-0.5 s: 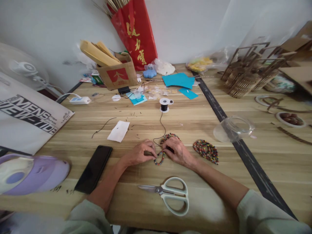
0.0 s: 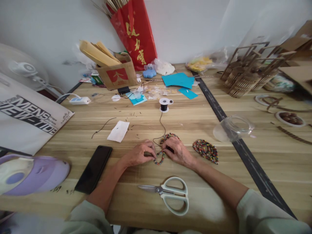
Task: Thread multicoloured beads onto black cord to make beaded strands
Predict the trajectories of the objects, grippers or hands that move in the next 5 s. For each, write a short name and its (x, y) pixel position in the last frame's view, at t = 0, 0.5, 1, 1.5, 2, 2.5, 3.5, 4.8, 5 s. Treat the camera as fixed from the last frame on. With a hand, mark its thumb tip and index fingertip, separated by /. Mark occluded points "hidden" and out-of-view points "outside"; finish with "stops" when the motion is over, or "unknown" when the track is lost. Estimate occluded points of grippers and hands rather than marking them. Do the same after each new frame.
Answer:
black cord strung with multicoloured beads: (159, 162) (160, 161) (160, 158) (160, 158) (160, 158) (161, 157) (160, 156) (157, 154) (156, 154)
left hand: (155, 159)/(156, 161) (155, 161)/(156, 162) (154, 153)/(156, 154) (155, 156)/(157, 157) (155, 158)/(157, 158) (157, 159)/(157, 159) (163, 159)/(163, 157) (160, 155)/(161, 157) (160, 155)/(161, 157)

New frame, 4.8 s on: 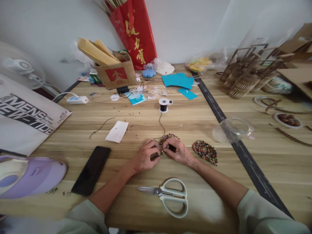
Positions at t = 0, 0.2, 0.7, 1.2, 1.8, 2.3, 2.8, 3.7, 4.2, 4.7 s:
black cord strung with multicoloured beads: (156, 155) (155, 155) (155, 155) (155, 154) (154, 153) (155, 154) (155, 154) (157, 152) (156, 163) (157, 165)
left hand: (159, 156)/(160, 158) (159, 156)/(160, 158) (158, 155)/(160, 157) (158, 155)/(159, 156) (160, 154)/(160, 155) (161, 156)/(161, 156) (161, 156)/(161, 157) (159, 152)/(161, 148) (161, 155)/(161, 156) (161, 154)/(159, 154)
right hand: (164, 149)/(164, 150) (164, 149)/(164, 150) (164, 148)/(164, 150) (165, 148)/(165, 150) (164, 148)/(165, 149) (165, 148)/(166, 149) (164, 147)/(165, 149) (164, 149)/(163, 151) (162, 154)/(160, 156) (162, 152)/(160, 155)

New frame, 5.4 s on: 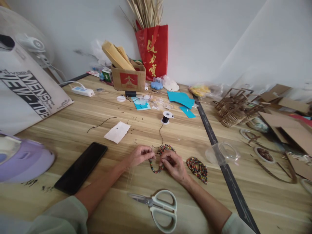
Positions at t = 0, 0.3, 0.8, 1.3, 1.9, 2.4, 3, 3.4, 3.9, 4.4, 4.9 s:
black cord strung with multicoloured beads: (156, 171) (153, 168) (151, 165) (155, 167) (160, 172) (160, 173) (163, 174) (163, 175) (161, 173) (163, 171) (164, 170)
left hand: (155, 155)/(154, 159) (151, 147)/(151, 154) (148, 145)/(146, 150) (142, 141)/(142, 133) (162, 168)/(165, 158) (162, 166)/(161, 169) (166, 168)/(165, 172) (170, 169)/(166, 170) (169, 167)/(168, 168) (167, 165)/(166, 168) (165, 163)/(164, 166)
right hand: (162, 160)/(162, 162) (160, 164)/(161, 166) (158, 169)/(159, 171) (160, 166)/(159, 170) (162, 164)/(160, 165) (165, 163)/(163, 164) (176, 158)/(168, 158) (174, 162)/(170, 156) (164, 170)/(165, 163) (167, 168)/(165, 165) (169, 166)/(167, 165)

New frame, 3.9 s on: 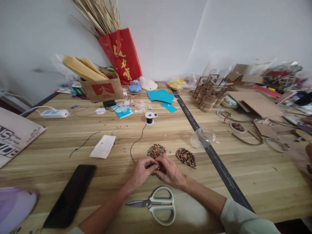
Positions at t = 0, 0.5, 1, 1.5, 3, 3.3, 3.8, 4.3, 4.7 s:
left hand: (158, 166)/(158, 168) (157, 165)/(157, 168) (155, 163)/(155, 166) (154, 162)/(154, 165) (155, 162)/(155, 166) (155, 161)/(155, 164) (156, 158)/(159, 151) (170, 162)/(176, 159) (167, 162)/(171, 158)
right hand: (155, 170)/(154, 164) (157, 167)/(155, 166) (158, 166)/(156, 165) (160, 166)/(157, 167) (159, 167)/(157, 169) (159, 167)/(157, 169) (158, 177)/(155, 179) (158, 182)/(156, 184) (157, 181)/(156, 182)

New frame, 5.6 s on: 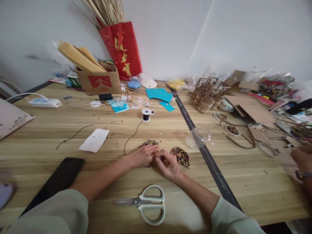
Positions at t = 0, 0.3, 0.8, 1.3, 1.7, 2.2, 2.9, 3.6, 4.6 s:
black cord strung with multicoloured beads: (146, 166) (144, 166) (142, 165) (142, 165) (143, 165) (142, 166) (150, 158) (152, 165) (146, 168)
left hand: (155, 159)/(159, 155) (159, 148)/(163, 148) (157, 145)/(160, 149) (148, 143)/(153, 138) (151, 147)/(152, 140) (151, 144)/(153, 138) (152, 160)/(154, 151) (155, 160)/(153, 162) (147, 170)/(147, 172)
right hand: (157, 159)/(157, 161) (161, 152)/(160, 155) (162, 147)/(162, 149) (163, 146)/(162, 147) (159, 146)/(158, 148) (154, 148)/(153, 149) (155, 153)/(154, 153) (155, 154)/(155, 156) (154, 153)/(153, 155)

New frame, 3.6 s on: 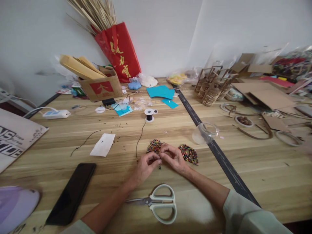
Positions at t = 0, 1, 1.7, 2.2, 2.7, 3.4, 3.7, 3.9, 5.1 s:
black cord strung with multicoloured beads: (159, 166) (154, 168) (150, 175) stops
left hand: (162, 161)/(160, 162) (156, 170)/(155, 172) (155, 159)/(152, 161) (153, 159)/(152, 162) (154, 159)/(153, 162) (148, 153)/(148, 156) (149, 159)/(149, 161) (150, 160)/(150, 161) (150, 157)/(151, 158)
right hand: (161, 155)/(162, 157) (160, 154)/(160, 155) (157, 161)/(156, 164) (155, 162)/(155, 162) (156, 161)/(155, 162) (157, 158)/(157, 161) (157, 161)/(158, 164) stops

